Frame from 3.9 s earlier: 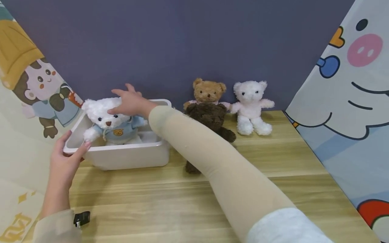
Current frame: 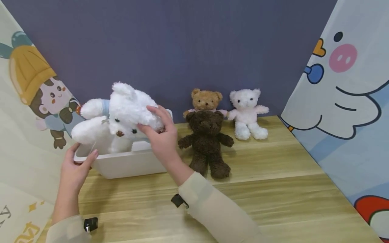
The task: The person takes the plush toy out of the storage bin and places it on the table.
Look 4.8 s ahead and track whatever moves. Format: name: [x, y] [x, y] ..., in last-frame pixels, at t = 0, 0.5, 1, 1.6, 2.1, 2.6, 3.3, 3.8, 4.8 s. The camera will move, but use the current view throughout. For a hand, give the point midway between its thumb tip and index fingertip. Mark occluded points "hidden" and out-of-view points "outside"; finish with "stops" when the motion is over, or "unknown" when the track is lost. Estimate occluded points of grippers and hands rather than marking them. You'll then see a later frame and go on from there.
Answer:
white teddy bear in blue hoodie: [122, 119] [162, 114] [192, 108] [243, 108] [281, 112] [272, 126] [260, 143] [260, 139] [256, 135]
right hand: [142, 116] [198, 120] [234, 120] [285, 124] [320, 124] [295, 123] [269, 133] [274, 124] [267, 118]

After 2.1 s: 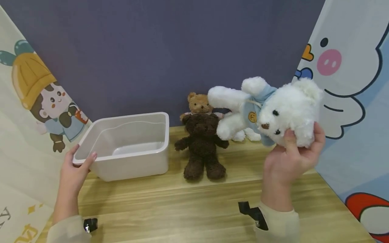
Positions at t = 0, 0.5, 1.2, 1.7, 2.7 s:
white teddy bear in blue hoodie: [269, 113] [262, 126] [251, 143] [253, 139] [249, 136]
right hand: [303, 123] [282, 123] [260, 133] [265, 125] [260, 120]

